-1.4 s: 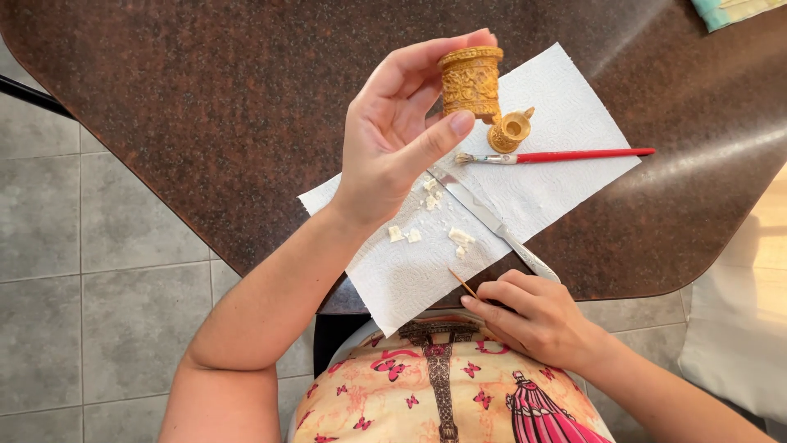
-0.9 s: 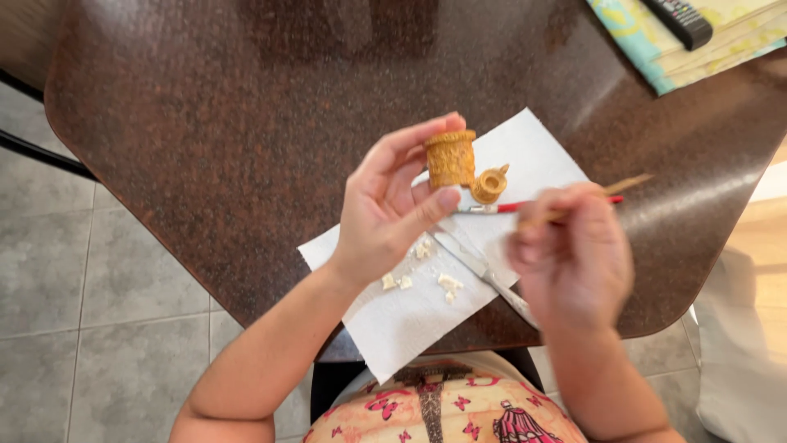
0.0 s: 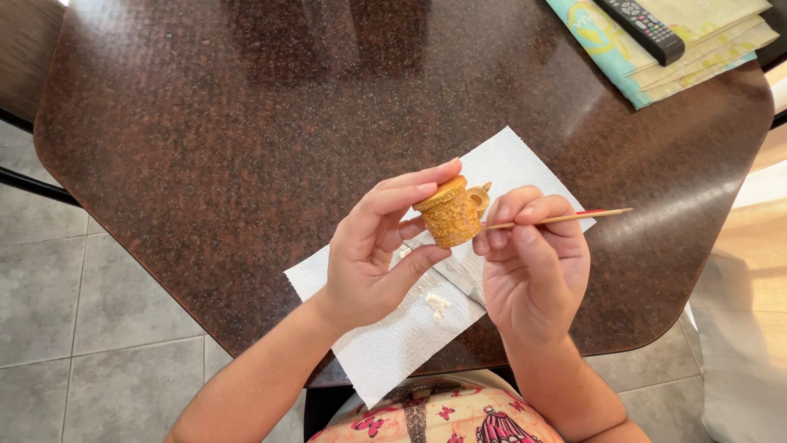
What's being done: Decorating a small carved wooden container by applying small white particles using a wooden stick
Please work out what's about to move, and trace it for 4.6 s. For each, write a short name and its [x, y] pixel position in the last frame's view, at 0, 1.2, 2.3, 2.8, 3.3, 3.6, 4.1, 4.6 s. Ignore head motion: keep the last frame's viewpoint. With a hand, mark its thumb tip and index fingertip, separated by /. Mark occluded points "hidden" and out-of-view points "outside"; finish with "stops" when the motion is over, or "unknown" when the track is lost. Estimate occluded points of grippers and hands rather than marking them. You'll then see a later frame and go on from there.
thin wooden stick: [556, 219] [559, 231] stops
right hand: [520, 227]/[521, 223] [510, 238]/[521, 237] stops

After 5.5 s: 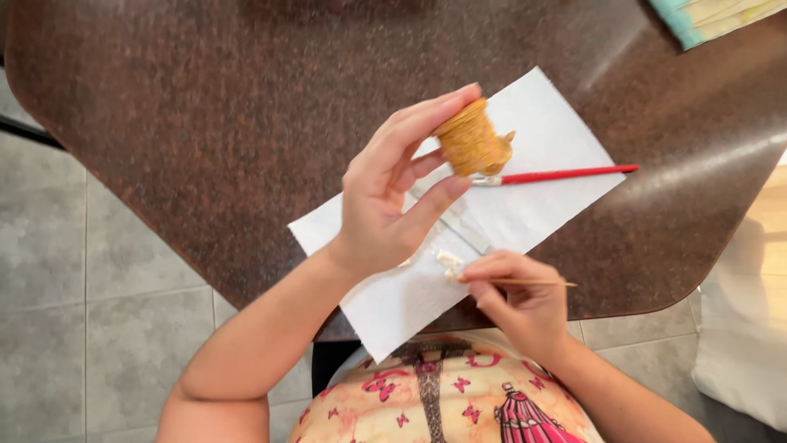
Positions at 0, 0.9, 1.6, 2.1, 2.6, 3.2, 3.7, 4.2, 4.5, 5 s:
larger carved cylindrical wooden container: [469, 139] [464, 139] [462, 157] [470, 162] [470, 164] [471, 163] stops
thin wooden stick: [514, 281] [450, 310] [647, 119] [636, 119] [632, 123] [633, 123] [639, 125] [647, 134] stops
left hand: [465, 179]/[458, 107] [465, 172]/[457, 103] [454, 202]/[448, 129] [460, 208]/[455, 136] [459, 209]/[457, 139] [458, 208]/[456, 140] [459, 210]/[457, 141] stops
right hand: [474, 279]/[467, 278] [461, 325]/[446, 319] [571, 143]/[581, 134] [554, 152]/[571, 149] [550, 158]/[565, 155] [556, 158]/[570, 155] [559, 156]/[575, 154] [559, 162]/[571, 161] [560, 166]/[571, 163] [562, 158]/[574, 157]

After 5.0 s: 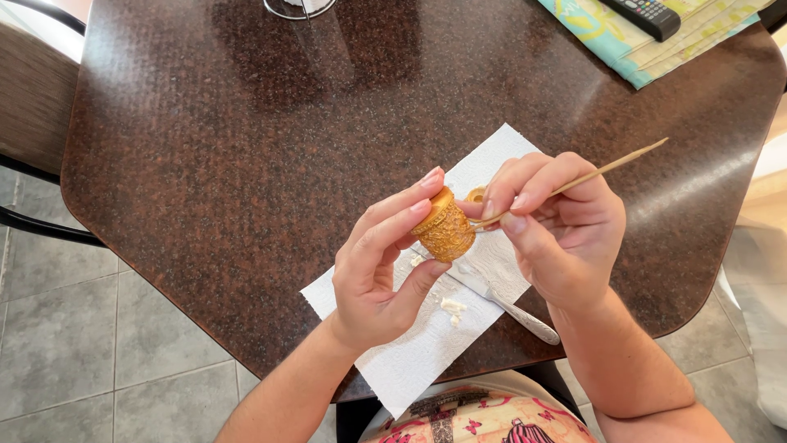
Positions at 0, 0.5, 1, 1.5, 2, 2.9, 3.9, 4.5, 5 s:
larger carved cylindrical wooden container: [443, 225] [443, 226] [444, 226] [446, 226] [447, 226] [444, 225] [446, 224] [448, 225] [423, 199]
thin wooden stick: [571, 185] [570, 184] [572, 189] [586, 200] [590, 208] [563, 187] [592, 224] [588, 203] [540, 252]
left hand: [439, 264]/[426, 210] [438, 264]/[426, 210] [439, 266]/[428, 211] [442, 261]/[432, 215] [442, 259]/[434, 216] [440, 262]/[428, 212] [440, 261]/[430, 210] [444, 261]/[433, 211] [425, 232]/[407, 182]
right hand: [510, 210]/[521, 208] [511, 209]/[522, 207] [509, 215]/[519, 213] [510, 217]/[524, 218] [507, 218]/[524, 223] [506, 215]/[516, 212] [505, 227]/[520, 228] [507, 218]/[526, 222] [509, 254]/[507, 258]

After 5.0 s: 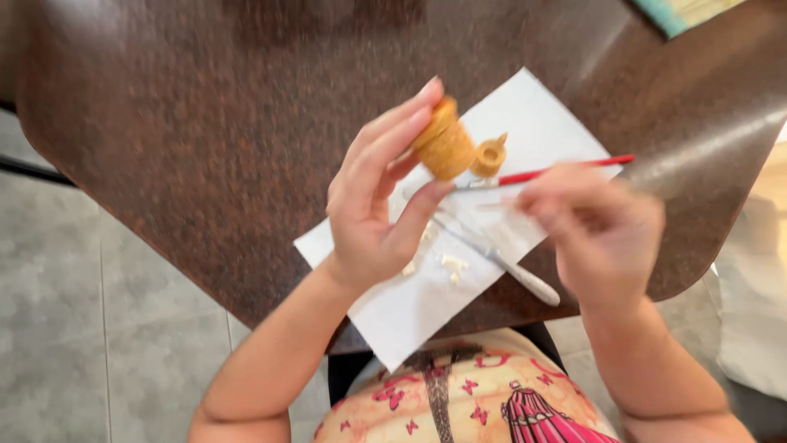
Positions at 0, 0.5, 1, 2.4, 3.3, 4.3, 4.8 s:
larger carved cylindrical wooden container: [443, 140] [450, 144] [422, 131] [433, 130] [448, 156] [467, 169] [471, 172]
thin wooden stick: [566, 209] [501, 307] [472, 312] [565, 111] [583, 105] [603, 142] [622, 177]
left hand: [442, 180]/[427, 118] [456, 177]/[440, 120] [430, 154]/[407, 114] [443, 165]/[426, 104] [456, 197]/[432, 121] [465, 211]/[455, 151] [469, 209]/[461, 157]
right hand: [530, 210]/[526, 214] [479, 309]/[477, 304] [488, 322]/[477, 310] [576, 66]/[559, 84] [545, 135]/[535, 130] [526, 160]/[534, 157] [528, 179]/[533, 179]

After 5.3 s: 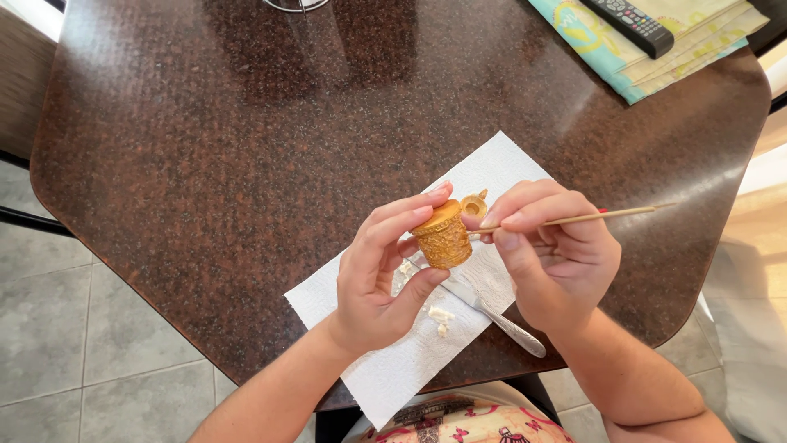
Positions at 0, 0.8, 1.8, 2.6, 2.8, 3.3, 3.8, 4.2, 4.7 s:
thin wooden stick: [573, 219] [575, 226] [574, 225] [573, 229] [574, 230] [571, 232] [569, 237] [573, 238] [574, 239]
right hand: [504, 228]/[513, 229] [497, 232]/[505, 231] [495, 232]/[502, 233] [495, 233]/[502, 236] [497, 237]/[502, 238] [494, 238]/[502, 239] [490, 240]/[498, 243] stops

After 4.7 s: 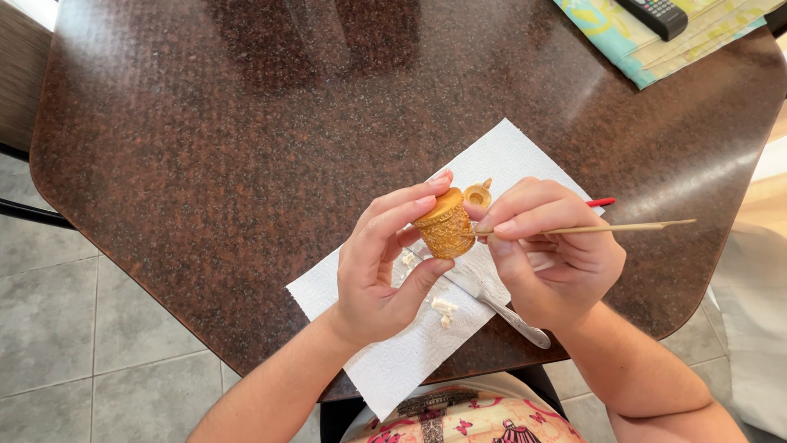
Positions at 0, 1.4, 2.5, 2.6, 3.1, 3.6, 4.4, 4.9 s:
larger carved cylindrical wooden container: [444, 224] [445, 225] [444, 226] [443, 224] [427, 212] [434, 210] [435, 217] [435, 218]
thin wooden stick: [584, 229] [586, 223] [584, 222] [578, 221] [555, 209] [563, 198] [570, 213] [569, 214]
left hand: [442, 262]/[430, 206] [443, 263]/[430, 206] [443, 263]/[431, 206] [446, 264]/[413, 196] [443, 245]/[405, 191] [443, 248]/[410, 187] [445, 254]/[412, 199] [443, 252]/[412, 198]
right hand: [495, 232]/[504, 236] [498, 229]/[508, 235] [499, 233]/[505, 237] [501, 233]/[507, 237] [491, 223]/[499, 222] [498, 216]/[504, 215] [492, 226]/[501, 229] [492, 226]/[502, 230]

